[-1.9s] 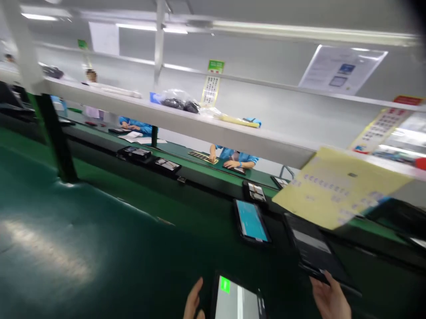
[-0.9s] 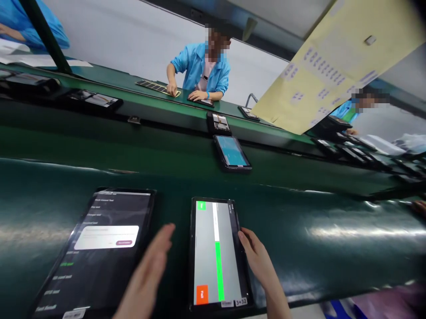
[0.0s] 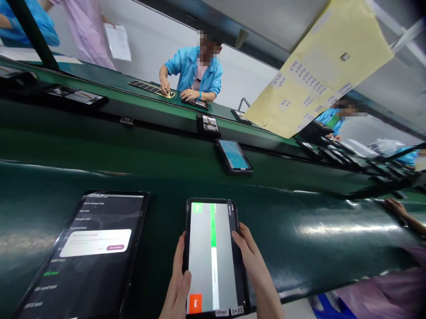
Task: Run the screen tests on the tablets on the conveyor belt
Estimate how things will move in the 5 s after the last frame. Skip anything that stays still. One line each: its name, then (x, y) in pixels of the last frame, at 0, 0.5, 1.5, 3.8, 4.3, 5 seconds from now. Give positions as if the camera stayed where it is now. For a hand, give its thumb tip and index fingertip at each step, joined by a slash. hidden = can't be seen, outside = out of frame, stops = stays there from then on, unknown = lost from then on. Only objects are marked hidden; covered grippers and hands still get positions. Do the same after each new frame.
black tablet with dark menu screen: (93, 252) (93, 252) (93, 252) (93, 252) (93, 252) (98, 268)
black tablet with green-bar test screen: (214, 257) (218, 265) (222, 264) (270, 263) (240, 254) (205, 242)
left hand: (187, 261)/(179, 239) (194, 292)/(173, 236) (200, 237)/(176, 211) unknown
right hand: (234, 230)/(232, 223) (240, 227)/(230, 228) (243, 235)/(232, 231) (292, 246)/(286, 239) unknown

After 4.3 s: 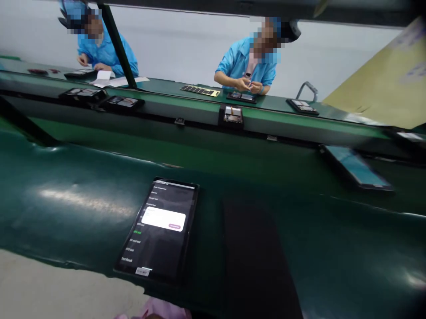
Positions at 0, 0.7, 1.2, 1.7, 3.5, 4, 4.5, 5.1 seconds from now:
black tablet with dark menu screen: (162, 227) (162, 238) (169, 242) (172, 243) hidden hidden (183, 212) (183, 212)
black tablet with green-bar test screen: (302, 269) (252, 239) stops

